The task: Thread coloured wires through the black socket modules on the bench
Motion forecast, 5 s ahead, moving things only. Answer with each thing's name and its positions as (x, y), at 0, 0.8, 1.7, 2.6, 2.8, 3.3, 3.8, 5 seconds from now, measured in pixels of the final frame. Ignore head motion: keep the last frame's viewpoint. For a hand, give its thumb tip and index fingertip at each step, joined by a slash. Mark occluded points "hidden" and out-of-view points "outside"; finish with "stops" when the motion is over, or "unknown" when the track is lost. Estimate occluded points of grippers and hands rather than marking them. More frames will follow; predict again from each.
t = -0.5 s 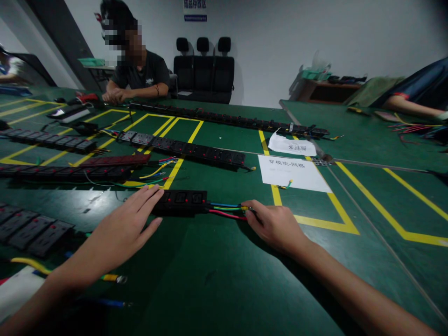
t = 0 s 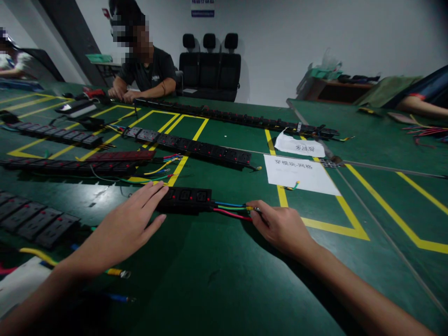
short black socket module with coloured wires: (182, 199) (182, 199) (183, 199) (183, 206) (182, 205) (180, 213) (175, 199) (175, 206)
left hand: (167, 216)/(169, 188) (167, 216)/(168, 188) (164, 208)/(166, 190) (170, 218)/(172, 192) (169, 218)/(170, 192) (168, 227)/(171, 202) (170, 213)/(165, 191) (169, 219)/(167, 209)
right hand: (254, 213)/(249, 209) (254, 213)/(249, 208) (255, 210)/(252, 195) (264, 200)/(261, 195) (267, 198)/(265, 193) (265, 198)/(263, 194) (263, 199)/(261, 196) (261, 200)/(260, 198)

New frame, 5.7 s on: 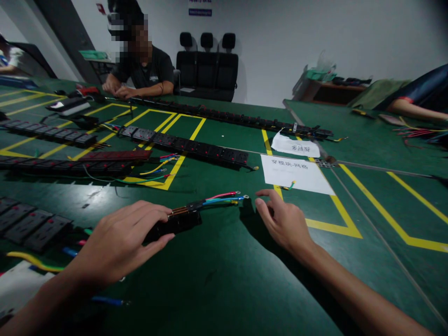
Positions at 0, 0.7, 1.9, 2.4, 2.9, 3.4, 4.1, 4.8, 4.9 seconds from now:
short black socket module with coloured wires: (174, 221) (177, 227) (177, 227) (178, 227) (178, 229) (182, 230) (183, 234) stops
left hand: (169, 237)/(170, 220) (170, 231)/(172, 219) (173, 233)/(180, 216) (173, 234)/(183, 218) (175, 235)/(182, 217) (177, 238)/(184, 220) (174, 241)/(182, 236) (169, 239)/(176, 239) (170, 239)/(178, 239)
right hand: (258, 200)/(257, 197) (258, 200)/(257, 197) (258, 200)/(256, 198) (257, 200)/(256, 199) (257, 201)/(255, 199) (250, 211)/(248, 215) stops

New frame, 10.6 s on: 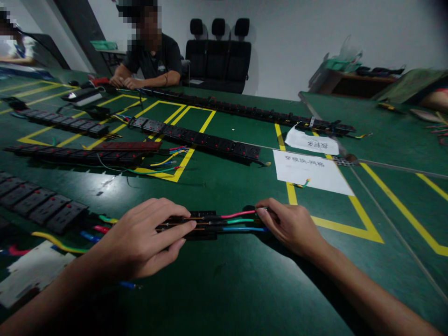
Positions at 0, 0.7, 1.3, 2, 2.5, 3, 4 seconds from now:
left hand: (177, 234)/(195, 226) (184, 246)/(210, 231) (183, 243)/(205, 232) (186, 232)/(196, 225) (187, 232)/(197, 227) (188, 234)/(197, 227) (193, 239)/(203, 234)
right hand: (259, 211)/(257, 211) (259, 211)/(256, 212) (260, 211)/(257, 210) (237, 255)/(224, 235) (236, 254)/(223, 231) (235, 249)/(224, 228) (233, 250)/(215, 227)

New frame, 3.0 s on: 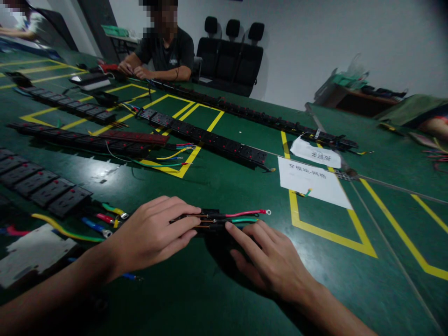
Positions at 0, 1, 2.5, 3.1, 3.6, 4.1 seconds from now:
left hand: (192, 230)/(201, 224) (197, 236)/(207, 232) stops
right hand: (237, 250)/(228, 228) (235, 251)/(219, 226) (243, 251)/(230, 244) (249, 243)/(243, 240) (250, 233)/(245, 233) (248, 240)/(240, 234)

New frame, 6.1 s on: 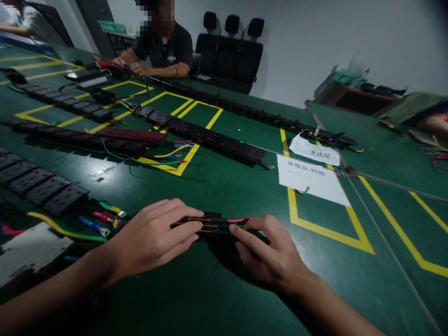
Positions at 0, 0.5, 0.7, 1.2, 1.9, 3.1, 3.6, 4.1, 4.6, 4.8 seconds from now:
short black socket module with coloured wires: (197, 225) (197, 225) (197, 225) (203, 217) (206, 213) (204, 214) (207, 211) stops
left hand: (191, 233)/(201, 229) (191, 232)/(202, 229) (191, 234)/(202, 229) (185, 222)/(194, 204) (183, 214)/(188, 209) (164, 212)/(178, 202) (165, 212)/(179, 201) (169, 208)/(167, 212) (181, 209)/(166, 219) (184, 210)/(166, 219)
right hand: (244, 242)/(233, 230) (244, 242)/(231, 228) (242, 240)/(232, 229) (256, 219)/(250, 218) (255, 220)/(253, 212) (256, 217)/(253, 209) (260, 215)/(256, 208) stops

